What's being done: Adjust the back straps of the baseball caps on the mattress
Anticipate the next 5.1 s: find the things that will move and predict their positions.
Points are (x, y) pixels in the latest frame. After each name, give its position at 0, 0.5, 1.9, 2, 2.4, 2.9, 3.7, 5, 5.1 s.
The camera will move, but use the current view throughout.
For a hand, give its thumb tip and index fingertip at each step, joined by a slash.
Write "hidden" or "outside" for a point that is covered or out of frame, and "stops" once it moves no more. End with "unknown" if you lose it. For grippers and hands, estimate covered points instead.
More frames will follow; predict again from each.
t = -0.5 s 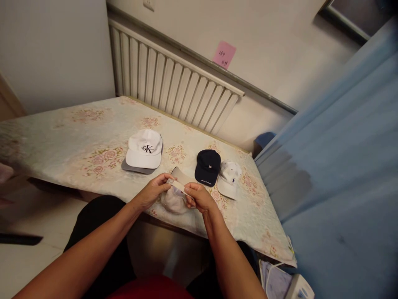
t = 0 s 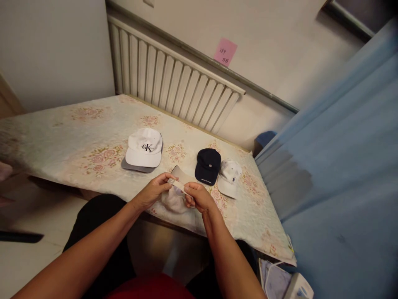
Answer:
left hand: (173, 185)/(175, 180) (175, 186)/(177, 181) (178, 190)/(178, 184) (177, 186)/(178, 181) (175, 180)/(172, 183) (175, 178)/(169, 183) (174, 182)/(169, 183) (171, 188)/(167, 190) (171, 188)/(167, 190)
right hand: (185, 187)/(186, 192) (183, 189)/(186, 194) (180, 189)/(182, 194) (180, 189)/(183, 193) (180, 203)/(178, 194) (187, 203)/(185, 200) (189, 201)/(187, 198) (177, 193)/(175, 190) (177, 194)/(175, 190)

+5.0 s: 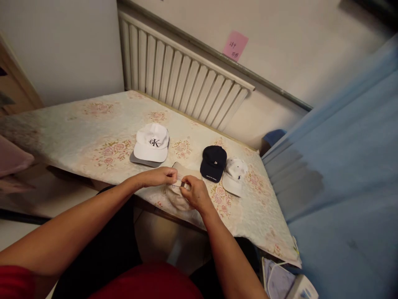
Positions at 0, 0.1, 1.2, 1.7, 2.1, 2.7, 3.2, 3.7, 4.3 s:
left hand: (178, 182)/(173, 184) (178, 182)/(173, 184) (178, 182)/(172, 183) (177, 182)/(172, 183) (178, 183)/(172, 184) (177, 186)/(173, 186) (178, 187)/(175, 186) (179, 187)/(177, 186) (184, 189)/(180, 189)

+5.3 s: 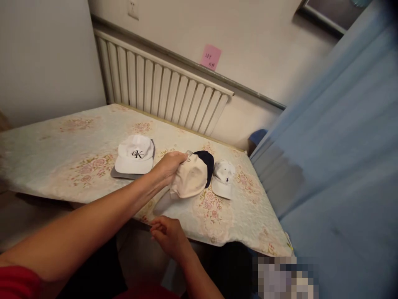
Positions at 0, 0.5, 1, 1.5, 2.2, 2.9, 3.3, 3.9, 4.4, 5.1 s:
beige baseball cap: (190, 177) (192, 174) (187, 175) (197, 182) (195, 182) (196, 184) (194, 184) stops
left hand: (190, 158)/(187, 160) (187, 161)/(186, 152) (181, 162)/(182, 157) (184, 170)/(182, 166) (189, 183)/(191, 187) (183, 188)/(184, 183) (189, 191)/(189, 186) (189, 191)/(191, 185) (189, 193)/(190, 187) (193, 197)/(189, 191)
right hand: (153, 234)/(148, 225) (152, 232)/(153, 213) (176, 207)/(187, 194) (194, 197)/(201, 190) (203, 182)/(199, 177) (202, 183)/(199, 179) (199, 184)/(197, 179) (194, 194)/(195, 186) stops

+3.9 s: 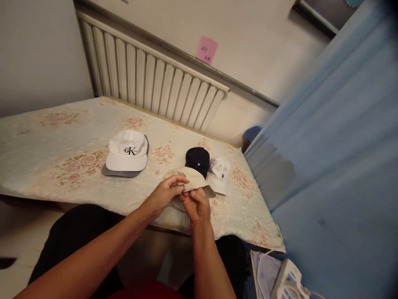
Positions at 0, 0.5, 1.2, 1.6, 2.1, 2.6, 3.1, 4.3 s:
left hand: (185, 188)/(188, 182) (186, 190)/(186, 185) (189, 195)/(186, 188) (188, 194)/(182, 189) (188, 191)/(186, 186) (187, 190)/(183, 193) (184, 189)/(180, 193) (182, 191)/(176, 194)
right hand: (191, 191)/(192, 183) (189, 192)/(192, 183) (189, 194)/(194, 185) (186, 196)/(190, 185) (187, 192)/(191, 182) (187, 191)/(190, 185) (187, 190)/(190, 185) (182, 192)/(185, 184)

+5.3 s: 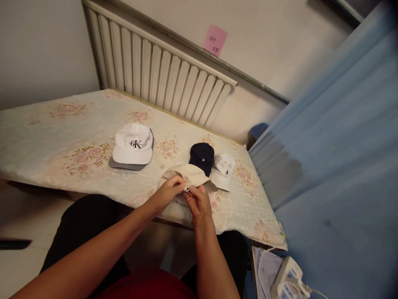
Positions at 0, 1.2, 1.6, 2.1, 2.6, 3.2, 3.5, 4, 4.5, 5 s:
beige baseball cap: (190, 179) (187, 179) (187, 180) (188, 184) (180, 183) (172, 177) (167, 175) (166, 177) stops
left hand: (188, 184)/(183, 189) (187, 183)/(179, 187) (185, 183)/(180, 185) (185, 184)/(179, 185) (174, 176)/(170, 176) (165, 162)/(163, 163) (159, 164)/(159, 165) stops
right hand: (189, 187)/(192, 178) (187, 187)/(189, 179) (189, 186)/(189, 177) (192, 179)/(189, 182) (174, 172)/(179, 174) (172, 160)/(175, 162) (166, 166)/(170, 164) (168, 168)/(176, 172) (168, 168)/(176, 171) (166, 167)/(168, 167)

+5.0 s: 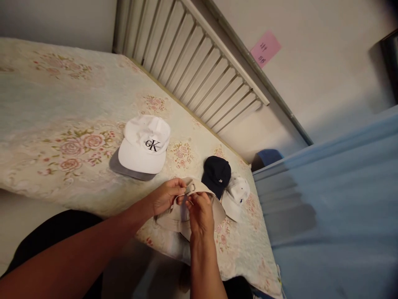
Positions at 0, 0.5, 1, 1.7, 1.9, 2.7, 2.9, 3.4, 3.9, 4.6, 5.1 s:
left hand: (187, 190)/(184, 189) (185, 186)/(183, 186) (178, 176)/(178, 179) (181, 175)/(186, 177) (180, 173)/(187, 178) (181, 173)/(187, 176) (185, 177)/(187, 176) (186, 183)/(185, 175) stops
right hand: (194, 193)/(195, 192) (200, 186)/(201, 193) (203, 182)/(206, 187) (205, 184)/(196, 183) (202, 183)/(189, 180) (205, 184)/(195, 182) (205, 184)/(195, 182) (211, 196)/(205, 194) (215, 218)/(213, 218) (207, 219)/(206, 219) (207, 219)/(206, 220)

